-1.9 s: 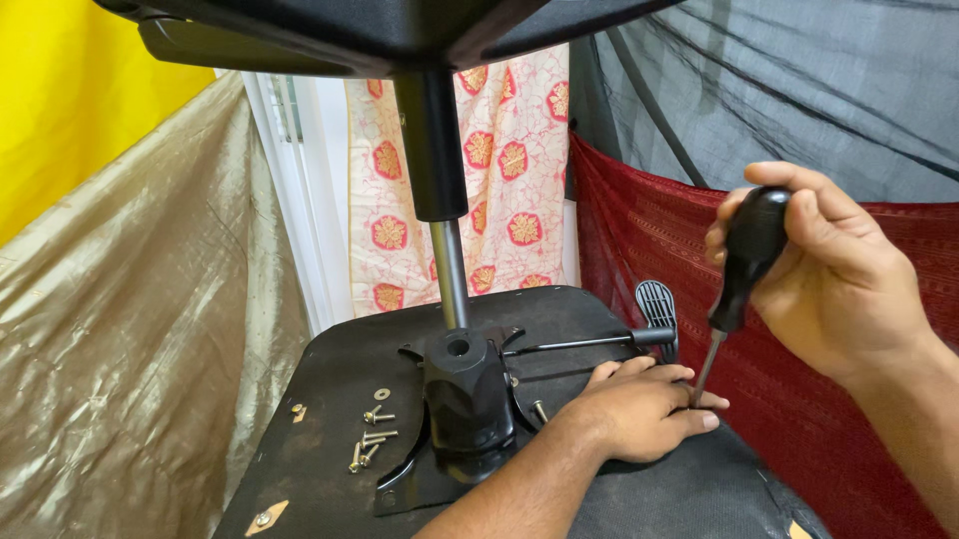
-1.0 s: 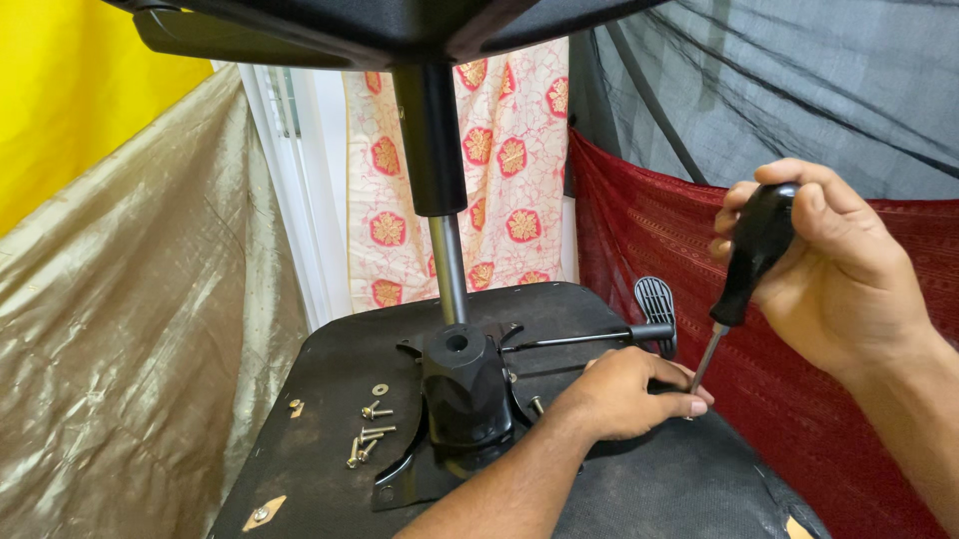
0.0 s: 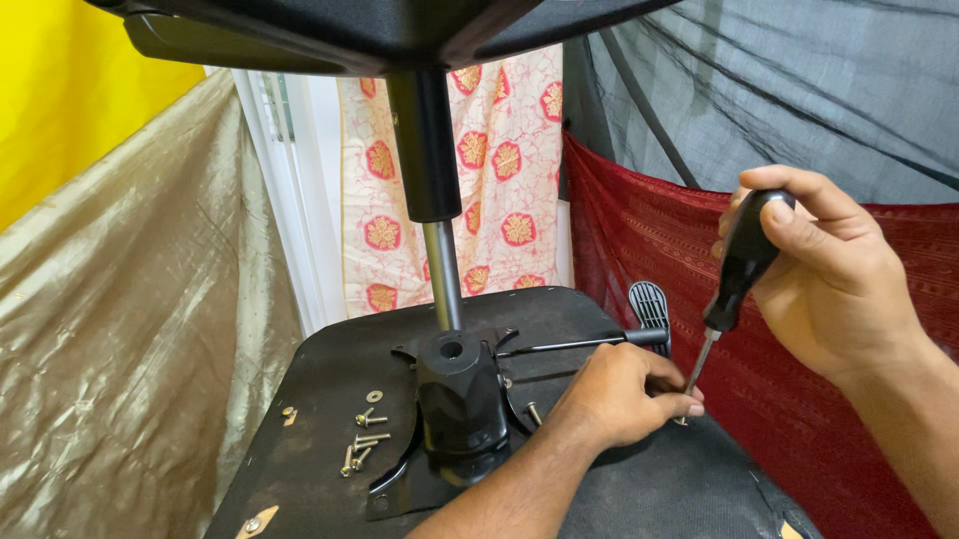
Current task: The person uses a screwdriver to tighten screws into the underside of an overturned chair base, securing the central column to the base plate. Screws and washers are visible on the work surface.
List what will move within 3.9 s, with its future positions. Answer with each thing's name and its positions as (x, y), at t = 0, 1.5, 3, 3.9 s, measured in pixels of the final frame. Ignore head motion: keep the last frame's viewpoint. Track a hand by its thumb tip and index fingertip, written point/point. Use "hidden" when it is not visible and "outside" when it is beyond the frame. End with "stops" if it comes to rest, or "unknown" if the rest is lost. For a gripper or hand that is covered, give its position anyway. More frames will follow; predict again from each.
right hand: (781, 204)/(753, 189) (770, 218)/(743, 189) (763, 220)/(748, 171) (787, 204)/(751, 179)

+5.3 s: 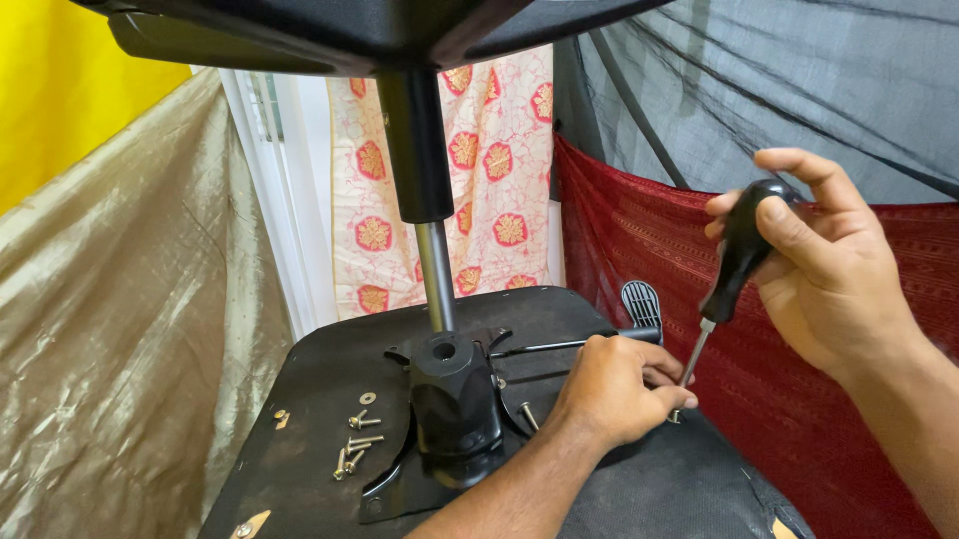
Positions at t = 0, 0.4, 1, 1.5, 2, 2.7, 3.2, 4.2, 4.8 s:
black-handled screwdriver: (731, 275) (740, 273) (750, 277) (747, 278) (756, 267) (739, 274) (731, 274) stops
left hand: (690, 397)/(682, 378) (686, 402)/(710, 376) (696, 405)/(703, 379) (698, 426)/(697, 389) (691, 400)/(691, 382) (685, 399)/(684, 381) (682, 386)/(696, 376) (691, 395)/(702, 375) (692, 394)/(687, 369)
right hand: (773, 204)/(763, 160) (822, 179)/(769, 169) (793, 196)/(765, 168) (806, 197)/(776, 173) (829, 180)/(802, 165) (799, 191)/(768, 164) (795, 198)/(756, 157) (761, 224)/(740, 162) (737, 230)/(746, 163)

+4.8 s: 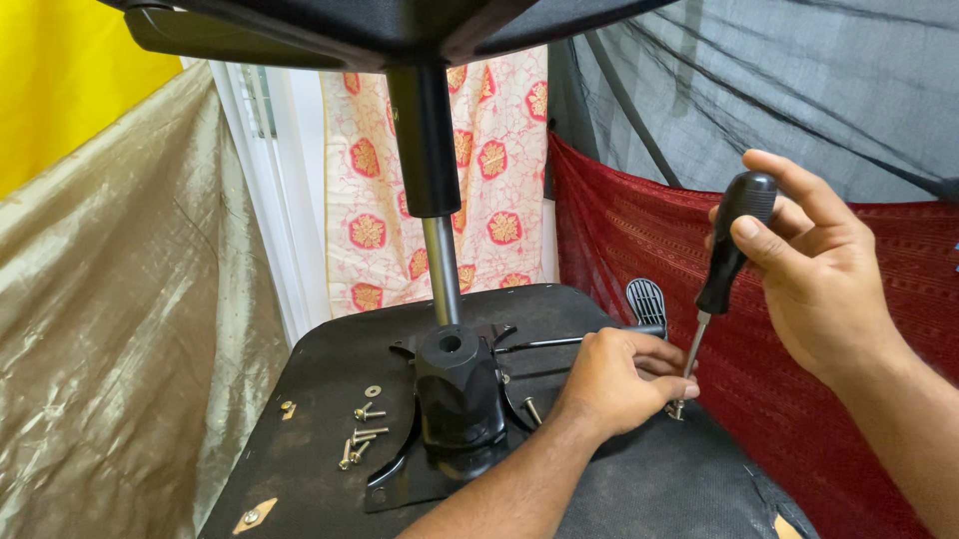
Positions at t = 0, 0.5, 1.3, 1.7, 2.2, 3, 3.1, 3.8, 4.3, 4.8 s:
left hand: (691, 388)/(686, 364) (691, 383)/(695, 367) (691, 389)/(705, 368) (691, 390)/(684, 365) (692, 386)/(702, 361) (690, 384)/(689, 360) (693, 383)/(689, 359) (687, 399)/(705, 371) (689, 397)/(685, 367) (691, 392)/(695, 371)
right hand: (737, 226)/(745, 159) (737, 230)/(740, 160) (768, 220)/(747, 161) (752, 222)/(749, 155) (758, 216)/(745, 154) (758, 218)/(742, 159) (749, 225)/(742, 163) (772, 212)/(748, 158) (746, 233)/(745, 163) (762, 219)/(737, 156)

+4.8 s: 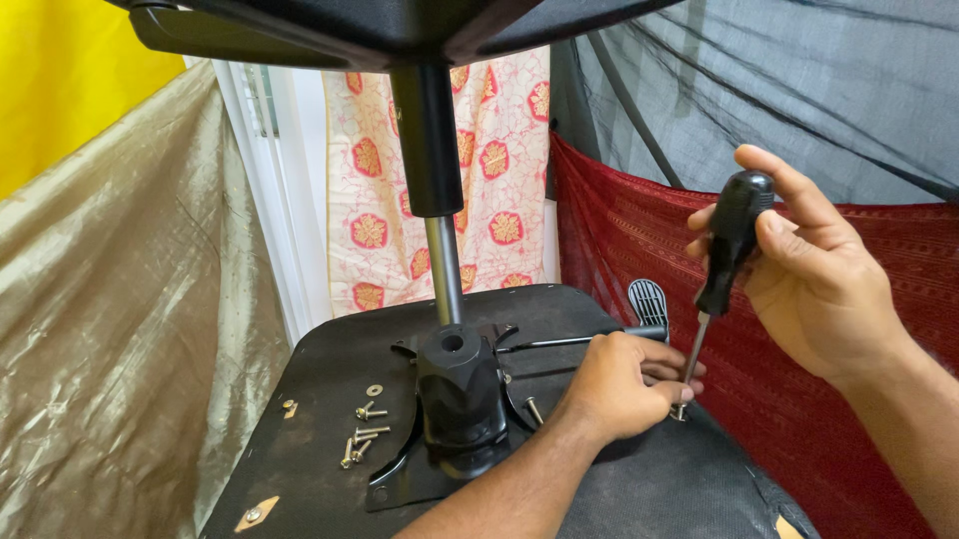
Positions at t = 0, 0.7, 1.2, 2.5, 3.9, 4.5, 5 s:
right hand: (763, 220)/(738, 157) (766, 214)/(725, 174) (769, 213)/(724, 182) (738, 226)/(703, 197) (741, 237)/(715, 189) (746, 222)/(710, 196) (760, 209)/(710, 207)

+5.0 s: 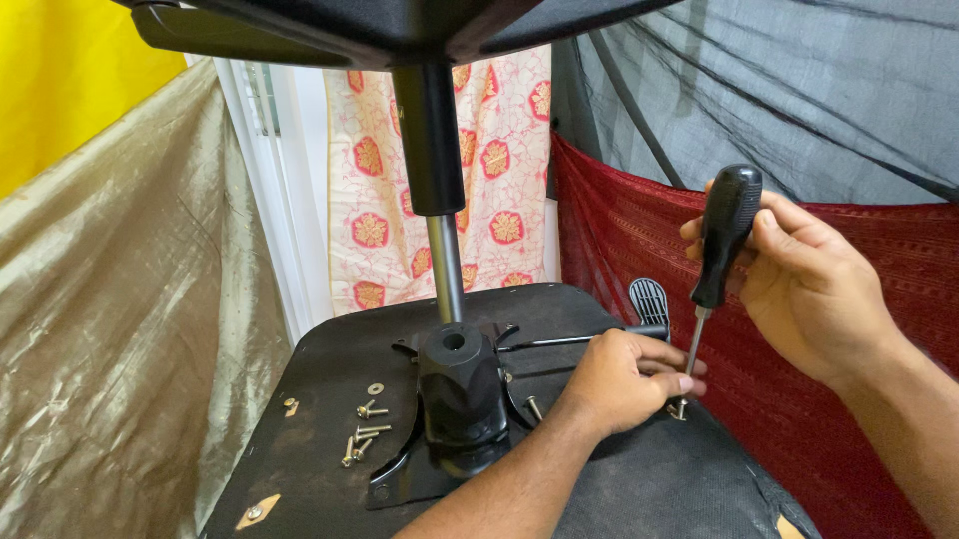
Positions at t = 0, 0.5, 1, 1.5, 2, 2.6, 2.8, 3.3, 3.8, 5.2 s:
black-handled screwdriver: (716, 264) (716, 263) (713, 261) (733, 262) (725, 260) (746, 263) (741, 262) (728, 260) (732, 258) (723, 261)
left hand: (692, 383)/(700, 370) (693, 387)/(684, 366) (693, 383)/(693, 366) (687, 382)/(677, 364) (694, 389)/(703, 373) (691, 389)/(686, 367) (692, 390)/(689, 369) (685, 379)/(694, 368) (683, 373)/(696, 363) (684, 375)/(686, 367)
right hand: (762, 208)/(713, 206) (726, 242)/(701, 202) (749, 222)/(708, 209) (735, 227)/(717, 194) (760, 214)/(725, 202) (743, 223)/(725, 192) (741, 226)/(725, 190) (750, 224)/(731, 195) (747, 226)/(754, 183) (761, 219)/(731, 183)

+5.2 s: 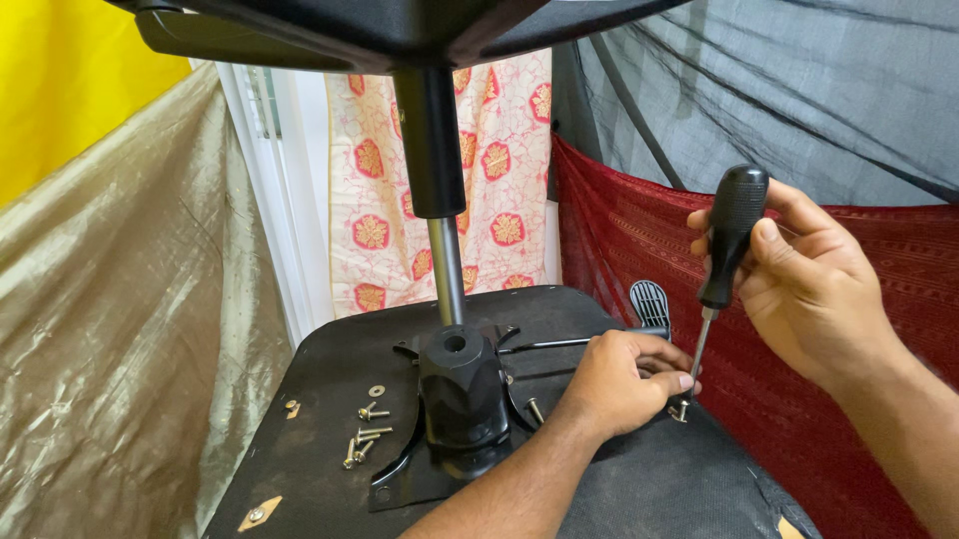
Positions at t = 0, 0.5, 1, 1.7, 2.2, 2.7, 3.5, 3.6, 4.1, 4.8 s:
left hand: (685, 378)/(688, 370) (682, 377)/(688, 370) (690, 379)/(700, 365) (701, 386)/(705, 360) (700, 389)/(692, 363) (693, 382)/(710, 366) (693, 383)/(686, 362) (694, 383)/(687, 361) (699, 390)/(699, 370) (697, 393)/(693, 372)
right hand: (762, 222)/(732, 186) (759, 226)/(734, 183) (760, 219)/(718, 201) (745, 225)/(706, 211) (732, 236)/(703, 208) (748, 226)/(694, 212) (721, 251)/(697, 215) (718, 253)/(698, 212) (720, 251)/(694, 215) (721, 252)/(707, 215)

